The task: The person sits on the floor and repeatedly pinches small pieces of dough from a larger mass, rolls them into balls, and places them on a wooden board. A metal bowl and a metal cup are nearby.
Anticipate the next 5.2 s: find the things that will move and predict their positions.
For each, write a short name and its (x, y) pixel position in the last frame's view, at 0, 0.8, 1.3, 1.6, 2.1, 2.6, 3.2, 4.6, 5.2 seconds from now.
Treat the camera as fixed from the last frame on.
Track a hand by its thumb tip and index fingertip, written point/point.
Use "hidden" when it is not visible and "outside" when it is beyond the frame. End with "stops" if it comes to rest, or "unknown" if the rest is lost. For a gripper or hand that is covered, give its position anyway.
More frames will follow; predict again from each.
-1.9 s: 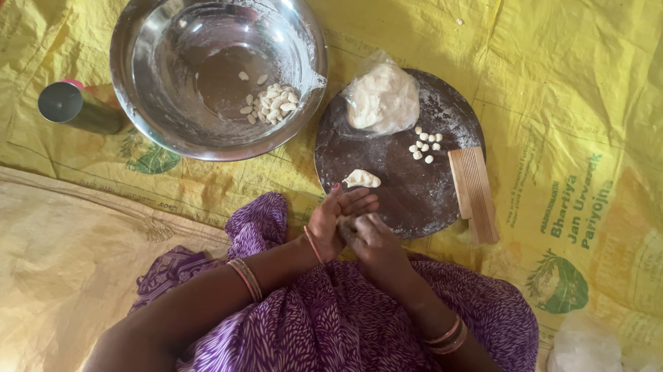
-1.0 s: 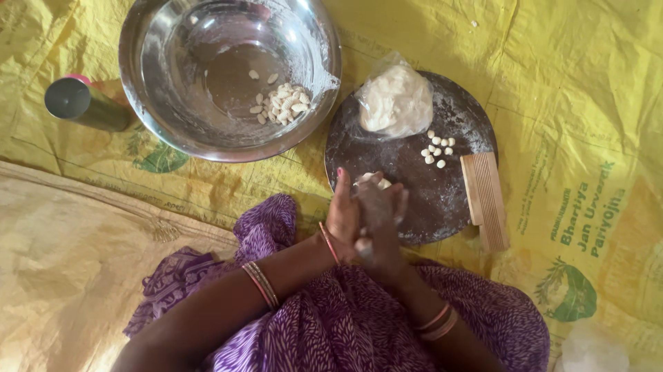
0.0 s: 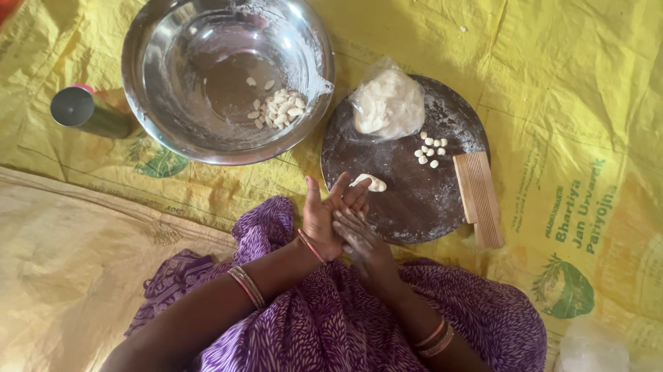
elongated piece of dough: (369, 183) (369, 183) (369, 183) (372, 188) (375, 217) (379, 223) (375, 233) (370, 223) (370, 225)
left hand: (378, 225)/(362, 188) (381, 244)/(381, 248) (385, 245)/(385, 249) (373, 233)/(368, 226) (372, 218)/(374, 221) (380, 221)/(381, 226) (377, 229)/(375, 229) (373, 215)/(376, 220) (372, 220)/(373, 222)
right hand: (352, 237)/(341, 216) (436, 203)/(440, 202) (403, 192)/(400, 175) (383, 194)/(382, 181) (394, 207)/(389, 200) (390, 208)/(388, 203) (428, 189)/(430, 182) (382, 214)/(378, 209) (413, 194)/(411, 190)

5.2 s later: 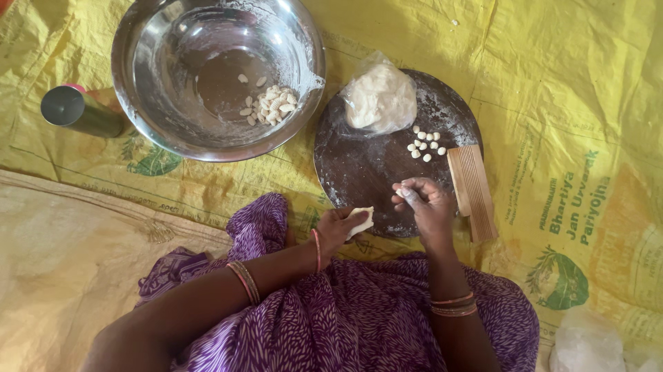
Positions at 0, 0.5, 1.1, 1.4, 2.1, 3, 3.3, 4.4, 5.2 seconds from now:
elongated piece of dough: (362, 220) (361, 221) (359, 221) (363, 225) (364, 221) (361, 223) (361, 220) (293, 211) (543, 350)
left hand: (365, 215)/(367, 218) (364, 215)/(365, 217) (365, 215)/(366, 217) (369, 221)/(367, 223) (366, 220)/(370, 222) (363, 220)/(366, 222) (362, 218)/(366, 220) (306, 207)/(308, 209) (526, 333)/(529, 327)
right hand: (405, 188)/(403, 184) (400, 192)/(399, 183) (373, 212)/(370, 209) (384, 198)/(382, 196) (402, 191)/(405, 181) (407, 186)/(402, 176) (410, 182)/(403, 181) (418, 192)/(419, 186) (474, 189)/(465, 176)

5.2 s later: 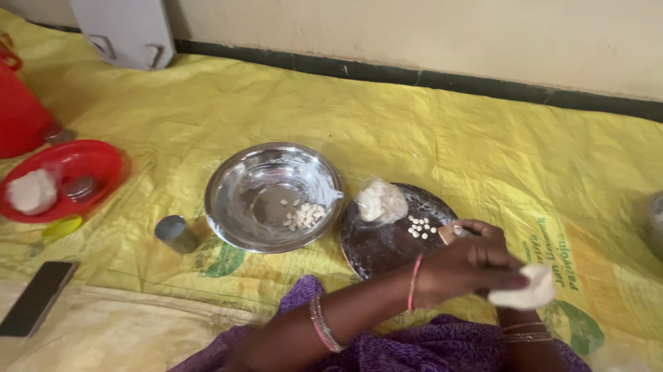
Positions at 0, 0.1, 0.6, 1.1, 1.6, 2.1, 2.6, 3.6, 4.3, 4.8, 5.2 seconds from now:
elongated piece of dough: (526, 288) (527, 263) (438, 229) (437, 226) (460, 256) (457, 268) (463, 272) (454, 256) (418, 235) stops
small dough ball: hidden hidden hidden hidden hidden hidden hidden (469, 258) (448, 264) (448, 261) (449, 267)
left hand: (512, 280)/(516, 283) (507, 256)/(519, 255) (422, 229)/(429, 229) (428, 232)/(431, 223) (453, 259)/(439, 225) (449, 274)/(443, 248) (456, 283)/(456, 263) (448, 269)/(448, 257) (444, 266)/(446, 254) (443, 263)/(450, 249) (448, 270)/(454, 264)
right hand: (464, 231)/(456, 226) (468, 230)/(460, 227) (453, 265)/(449, 261) (493, 243)/(489, 230) (469, 271)/(460, 244) (453, 273)/(453, 264) (462, 263)/(462, 259) (483, 257)/(476, 252) (451, 268)/(452, 253) (453, 269)/(448, 260) (455, 275)/(447, 271)

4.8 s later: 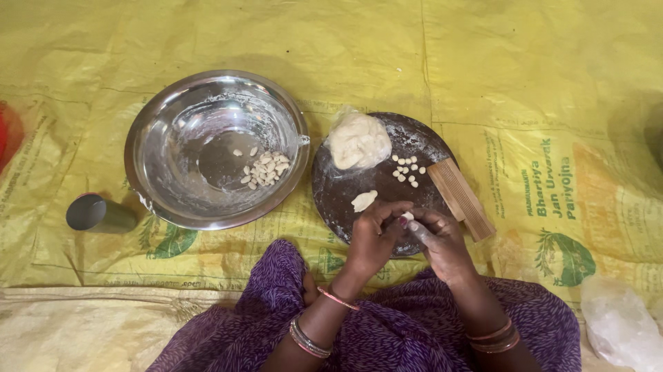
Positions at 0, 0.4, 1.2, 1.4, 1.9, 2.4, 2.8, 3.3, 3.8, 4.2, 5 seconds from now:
small dough ball: (407, 216) (408, 222) (421, 221) (416, 223) (387, 233) (389, 233) (391, 232) (392, 232) (436, 214) (420, 172) (420, 172)
left hand: (401, 221)/(409, 205) (406, 229)/(413, 221) (379, 205)/(379, 194) (371, 198)/(382, 192) (339, 179)/(398, 177) (358, 196)/(408, 188) (354, 214)/(382, 188) (300, 193)/(318, 184) (311, 192)/(318, 185) (346, 195)/(337, 186) (344, 184)/(344, 183)
right hand: (413, 224)/(408, 214) (415, 230)/(407, 226) (442, 226)/(420, 221) (426, 226)/(419, 210) (414, 213)/(408, 183) (378, 223)/(380, 165) (382, 215)/(370, 174) (414, 205)/(385, 209) (459, 197)/(439, 197) (475, 196)/(446, 190) (413, 194)/(415, 192)

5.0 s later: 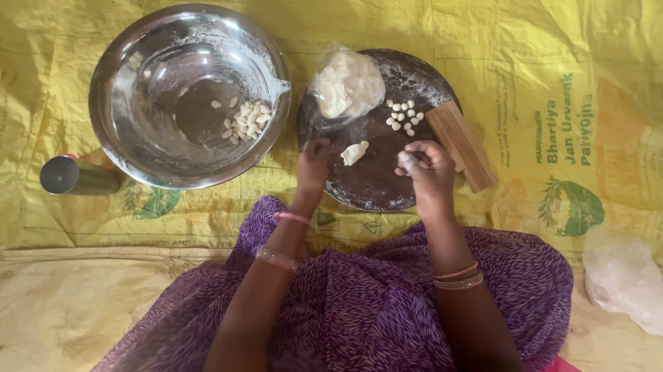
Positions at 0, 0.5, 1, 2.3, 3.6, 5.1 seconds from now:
elongated piece of dough: (354, 153) (356, 154) (365, 159) (332, 148) (334, 157) hidden
left hand: (329, 145)/(330, 143) (354, 156)/(347, 160) (366, 164)/(370, 159) (346, 155)/(359, 157) (331, 143)/(355, 153) (304, 145)/(354, 134)
right hand: (403, 153)/(406, 152) (400, 166)/(403, 155) (395, 165)/(393, 160) (409, 174)/(390, 168) (361, 203)/(354, 187) (326, 223)/(331, 184)

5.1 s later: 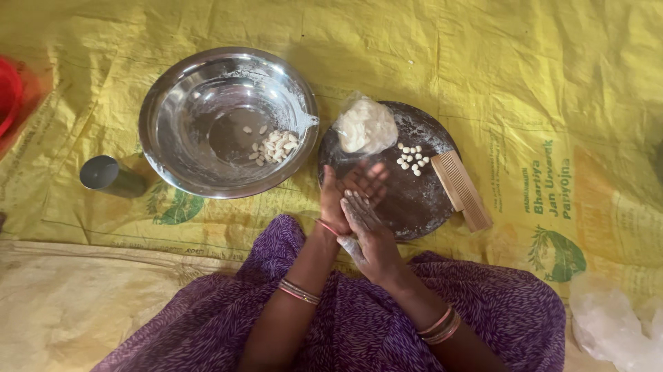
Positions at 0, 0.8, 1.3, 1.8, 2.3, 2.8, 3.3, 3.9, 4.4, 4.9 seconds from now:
elongated piece of dough: hidden (339, 198) (339, 198) (339, 198) (339, 198) (353, 194) (365, 190) (384, 187) (374, 183) (351, 182)
small dough ball: hidden hidden (369, 209) (403, 203) (401, 197) (426, 167) stops
left hand: (321, 167)/(367, 162) (357, 169)/(394, 174) (333, 156)/(362, 153) (351, 163)/(378, 154) (405, 204)/(409, 188) (350, 202)/(348, 186) (367, 186)/(367, 179) (391, 199)/(396, 187) (387, 194)/(380, 173) (365, 185)/(352, 177)
right hand: (340, 236)/(347, 202) (369, 210)/(366, 181) (373, 213)/(373, 202) (415, 201)/(402, 205) (415, 198)/(399, 193) (405, 192)/(397, 188) (392, 194)/(386, 196) (398, 199)/(388, 197) (389, 199)/(382, 201) (385, 212)/(378, 215)

